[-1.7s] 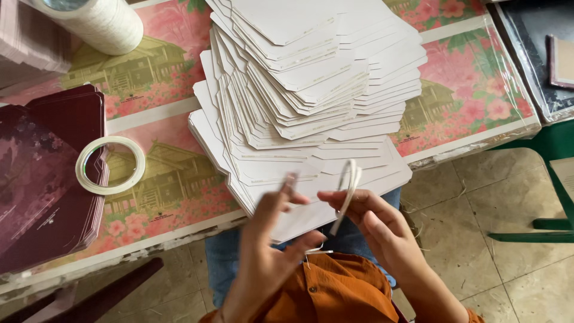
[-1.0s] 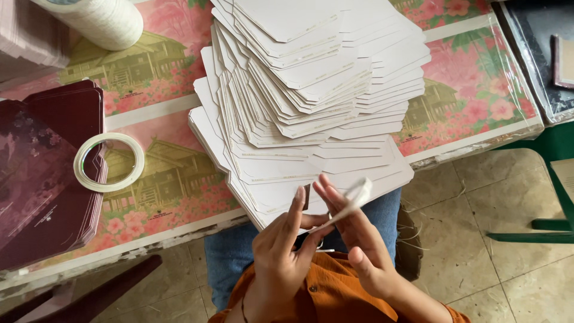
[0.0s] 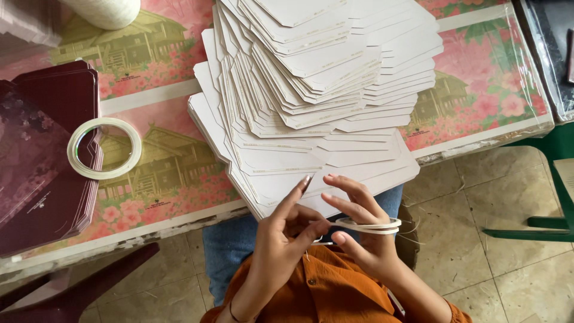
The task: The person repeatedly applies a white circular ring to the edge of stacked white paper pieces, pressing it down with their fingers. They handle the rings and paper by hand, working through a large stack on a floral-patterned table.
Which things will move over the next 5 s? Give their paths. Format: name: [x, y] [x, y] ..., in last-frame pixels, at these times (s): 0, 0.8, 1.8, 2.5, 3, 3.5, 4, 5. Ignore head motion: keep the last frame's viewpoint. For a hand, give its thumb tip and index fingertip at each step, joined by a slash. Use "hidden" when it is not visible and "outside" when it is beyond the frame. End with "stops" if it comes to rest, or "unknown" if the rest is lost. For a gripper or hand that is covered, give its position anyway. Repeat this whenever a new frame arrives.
thin white tape roll: [370, 225] [376, 235] [359, 227] [380, 215] [395, 207] [401, 199] [395, 209] [383, 204]
left hand: [327, 226]/[307, 177] [328, 239]/[300, 181] [280, 222]/[256, 177] [284, 225]/[267, 174] [284, 226]/[264, 175] [285, 226]/[264, 175] [322, 210]/[312, 167] [308, 194]/[324, 168]
right hand: [338, 234]/[324, 197] [366, 242]/[335, 229] [304, 226]/[308, 229] [391, 245]/[351, 174] [374, 249]/[349, 189] [351, 204]/[359, 206] [353, 201]/[359, 205] [337, 210]/[341, 197]

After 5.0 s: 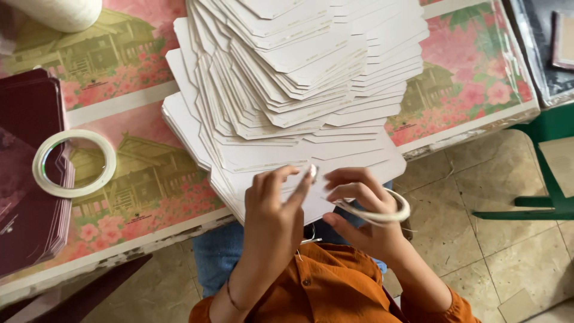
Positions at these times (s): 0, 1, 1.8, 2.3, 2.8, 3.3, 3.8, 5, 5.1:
thin white tape roll: [373, 205] [326, 209] [322, 190] [334, 176] [321, 209] [354, 201] [342, 223] [370, 195] [379, 191]
left hand: [296, 197]/[311, 169] [311, 230]/[298, 171] [307, 199]/[267, 136] [337, 231]/[288, 164] [325, 213]/[316, 183] [307, 217]/[300, 215] [267, 226]/[252, 187] [274, 228]/[255, 181] [274, 227]/[254, 181]
right hand: [326, 214]/[330, 199] [306, 262]/[310, 241] [307, 237]/[308, 207] [318, 198]/[318, 198] [345, 186]/[311, 208] [338, 215]/[327, 207] [304, 231]/[307, 233] [336, 222]/[333, 189] [344, 211]/[339, 197]

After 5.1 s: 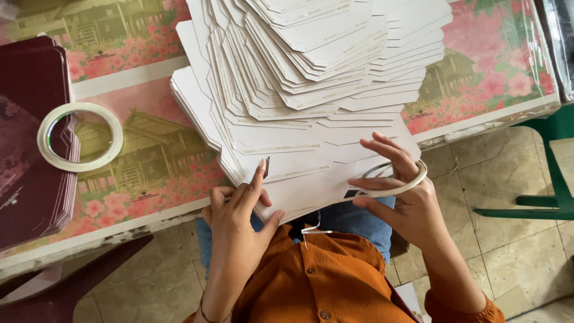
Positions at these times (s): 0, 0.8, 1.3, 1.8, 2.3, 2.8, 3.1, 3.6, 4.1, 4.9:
thin white tape roll: [393, 179] [417, 179] [370, 163] [380, 192] [329, 211] [322, 210] [330, 208] [340, 200] [337, 197] [332, 206]
left hand: [282, 213]/[264, 165] [308, 188]/[334, 154] [295, 197]/[314, 169] [276, 188]/[305, 162] [271, 210]/[267, 179] [279, 215]/[266, 177] [281, 217]/[276, 180] [284, 215]/[275, 173] [281, 215]/[281, 181] [310, 216]/[305, 184]
right hand: [356, 197]/[351, 183] [361, 182]/[370, 177] [337, 168]/[340, 163] [332, 198]/[339, 186] [293, 226]/[293, 220] [286, 221]/[282, 215] [289, 234]/[292, 205] [285, 249]/[318, 178] [300, 243]/[309, 184] [307, 249]/[332, 159]

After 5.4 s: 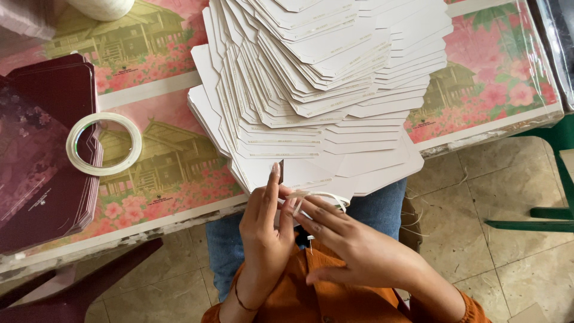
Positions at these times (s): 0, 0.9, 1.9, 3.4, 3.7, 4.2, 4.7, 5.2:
thin white tape roll: [323, 203] [322, 203] [341, 186] [356, 184] [359, 184] [358, 185] [365, 185] [369, 183]
left hand: [286, 197]/[275, 170] [295, 199]/[274, 168] [320, 217]/[286, 164] [282, 214]/[264, 178] [280, 215]/[262, 176] [286, 221]/[260, 178] [287, 220]/[269, 177] [286, 220]/[267, 174]
right hand: [306, 281]/[292, 209] [365, 219]/[362, 188] [366, 194]/[356, 180] [319, 216]/[307, 208] [319, 214]/[307, 204] [319, 212]/[306, 204] [322, 232]/[321, 194] [354, 207]/[361, 202]

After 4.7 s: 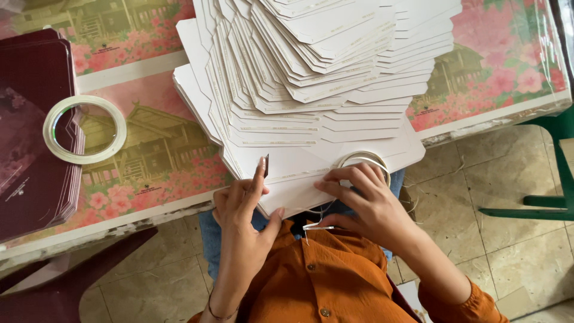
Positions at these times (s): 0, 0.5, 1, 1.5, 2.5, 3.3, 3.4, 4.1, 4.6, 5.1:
thin white tape roll: [363, 174] [367, 173] [362, 191] [431, 187] [397, 156] [386, 150] [386, 159] [323, 187] [317, 184] [340, 183]
left hand: [281, 210]/[262, 165] [280, 210]/[261, 163] [280, 210]/[259, 163] [279, 210]/[261, 163] [299, 203]/[284, 156] [299, 192]/[322, 166] [310, 191]/[329, 167] [275, 208]/[262, 166] [283, 208]/[269, 164] [280, 207]/[275, 166]
right hand: [317, 222]/[318, 183] [352, 197]/[358, 192] [340, 230]/[335, 173] [346, 217]/[397, 161] [355, 185]/[370, 186] [351, 171]/[361, 169] [352, 178]/[356, 174] [294, 212]/[306, 214] [287, 210]/[299, 205] [346, 258]/[341, 153]

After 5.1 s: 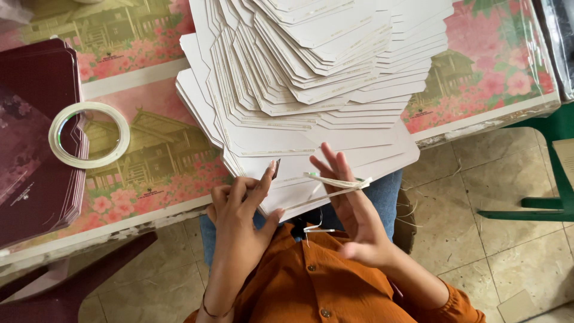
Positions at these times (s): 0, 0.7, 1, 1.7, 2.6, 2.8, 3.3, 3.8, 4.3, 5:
thin white tape roll: [339, 183] [400, 189] [401, 180] [394, 167] [383, 156] [380, 182] [333, 198] [330, 200] [337, 209] [332, 215]
left hand: [280, 210]/[275, 169] [281, 213]/[271, 168] [281, 214]/[271, 169] [278, 212]/[272, 167] [300, 192]/[321, 168] [312, 187]/[328, 163] [274, 208]/[262, 168] [282, 211]/[265, 162] [279, 211]/[263, 163] [283, 210]/[267, 166]
right hand: [346, 254]/[339, 154] [350, 193]/[357, 169] [351, 192]/[355, 188] [346, 184]/[365, 184] [346, 170]/[350, 168] [339, 185]/[341, 181] [298, 213]/[304, 215] [287, 226]/[300, 193] [332, 221]/[312, 167] [330, 260]/[309, 173]

